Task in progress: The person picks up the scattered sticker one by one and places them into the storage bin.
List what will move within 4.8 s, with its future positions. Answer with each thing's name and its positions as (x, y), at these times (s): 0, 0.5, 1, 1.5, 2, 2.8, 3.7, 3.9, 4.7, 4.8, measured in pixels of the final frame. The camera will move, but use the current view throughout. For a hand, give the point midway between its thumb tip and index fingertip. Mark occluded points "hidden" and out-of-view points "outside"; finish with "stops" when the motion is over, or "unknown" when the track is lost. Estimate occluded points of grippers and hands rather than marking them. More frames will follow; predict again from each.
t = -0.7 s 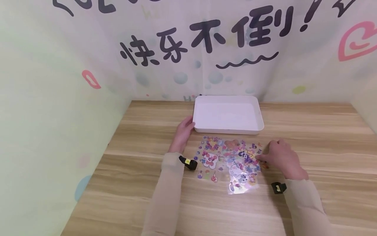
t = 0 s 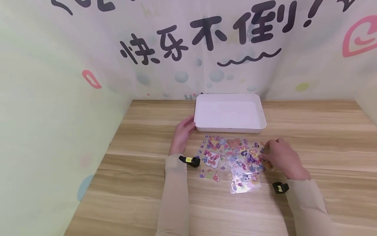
clear sticker sheet with purple and yellow cartoon figures: (249, 156) (245, 157) (245, 158) (246, 156) (247, 156) (249, 158) (249, 156) (250, 155) (253, 150) (253, 149)
right hand: (262, 153) (256, 157) (255, 157) (256, 157) (257, 159) (259, 150) (263, 149) (265, 148) (268, 145) (269, 145)

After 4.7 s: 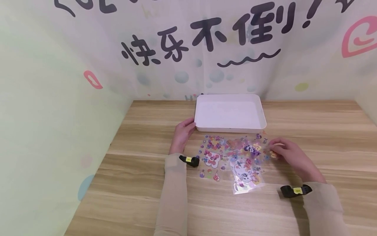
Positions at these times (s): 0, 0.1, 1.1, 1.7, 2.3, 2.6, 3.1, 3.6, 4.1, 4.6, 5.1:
clear sticker sheet with purple and yellow cartoon figures: (253, 149) (253, 149) (255, 146) (254, 141) (252, 139) (252, 139) (250, 138) (245, 134) (243, 132) (240, 131) (238, 129)
right hand: (268, 145) (269, 145) (271, 145) (271, 141) (268, 139) (268, 139) (268, 138) (262, 135) (259, 134) (257, 132) (254, 132)

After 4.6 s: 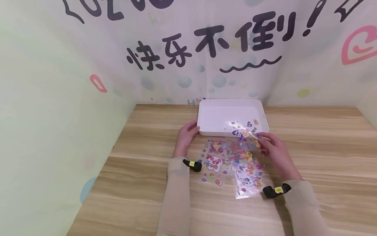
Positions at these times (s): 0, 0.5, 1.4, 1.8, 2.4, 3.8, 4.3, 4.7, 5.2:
clear sticker sheet with purple and yellow cartoon figures: (242, 134) (239, 133) (231, 133) (231, 133) (228, 128) (217, 123) (216, 120) (216, 118) (215, 114)
right hand: (259, 136) (255, 136) (248, 134) (248, 133) (245, 130) (232, 126) (230, 124) (229, 121) (228, 118)

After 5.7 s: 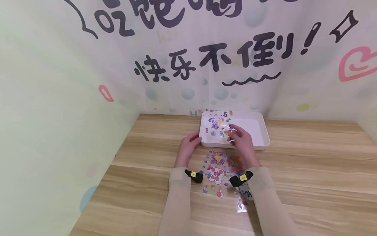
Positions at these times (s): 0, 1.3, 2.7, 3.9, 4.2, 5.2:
right hand: (229, 127) (229, 129) (224, 127) (225, 129) (224, 130) (225, 134)

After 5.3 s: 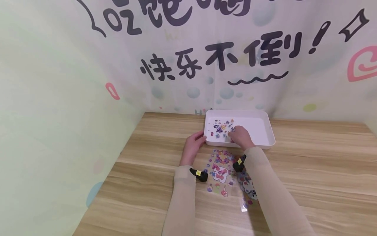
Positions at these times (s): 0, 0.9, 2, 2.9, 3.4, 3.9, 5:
right hand: (230, 133) (228, 133) (230, 130) (228, 130) (229, 128) (229, 128) (241, 134)

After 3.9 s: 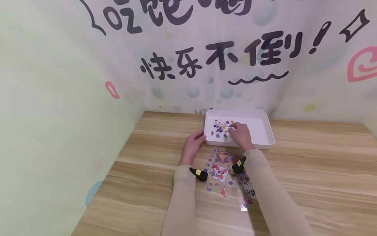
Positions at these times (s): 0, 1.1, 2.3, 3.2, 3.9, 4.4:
right hand: (229, 128) (241, 133) (254, 151) (251, 158) (248, 161) (249, 160)

